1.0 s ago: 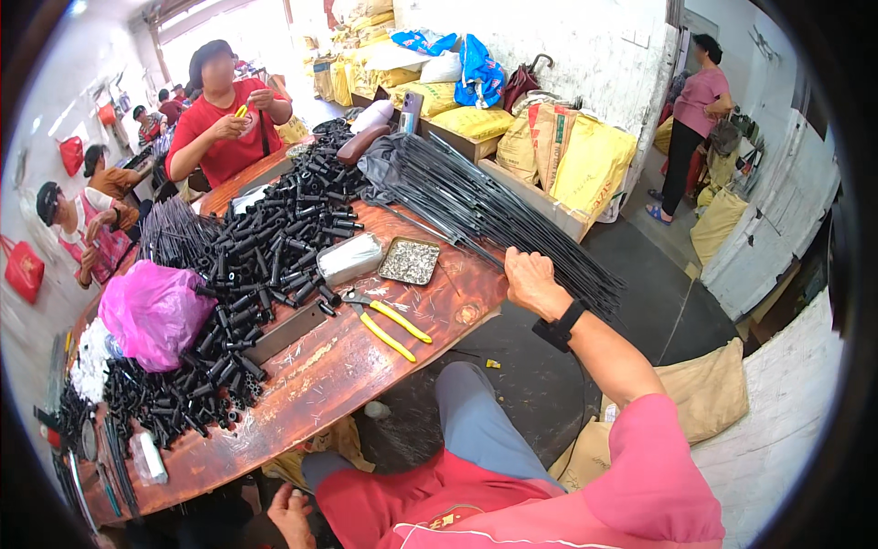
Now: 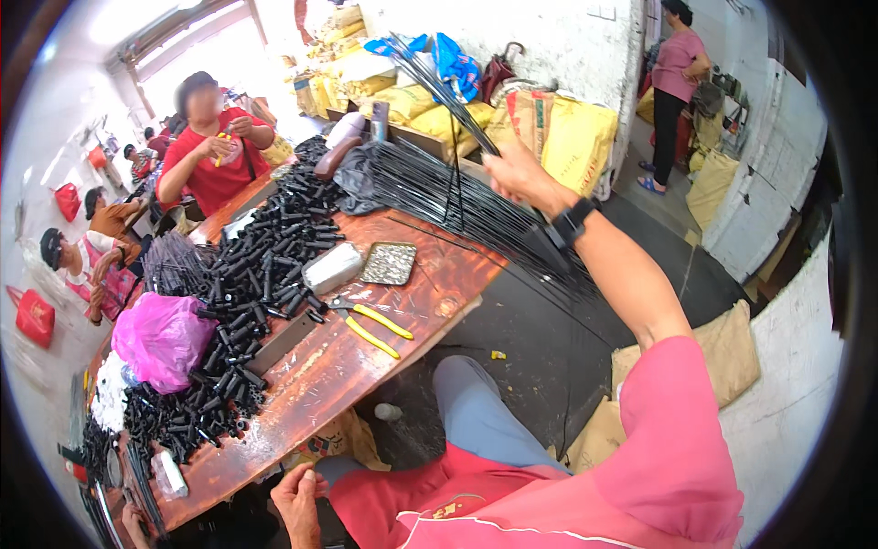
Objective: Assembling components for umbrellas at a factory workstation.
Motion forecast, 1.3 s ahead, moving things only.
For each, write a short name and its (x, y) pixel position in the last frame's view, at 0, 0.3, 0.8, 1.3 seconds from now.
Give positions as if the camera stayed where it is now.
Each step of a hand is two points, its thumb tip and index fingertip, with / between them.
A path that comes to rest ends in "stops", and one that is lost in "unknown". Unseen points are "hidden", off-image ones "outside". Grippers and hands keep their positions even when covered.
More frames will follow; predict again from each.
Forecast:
black umbrella rib assembly: (466, 121) (496, 100) (562, 126) (544, 88)
single thin black umbrella rib: (494, 261) (494, 261) (500, 265) (431, 276)
left hand: (307, 471)/(312, 465) (398, 401)/(408, 400) (512, 276)/(521, 286) (454, 297)/(471, 294)
right hand: (486, 160)/(489, 175) (499, 121)/(498, 140) (578, 175)/(576, 200) (561, 140)/(556, 157)

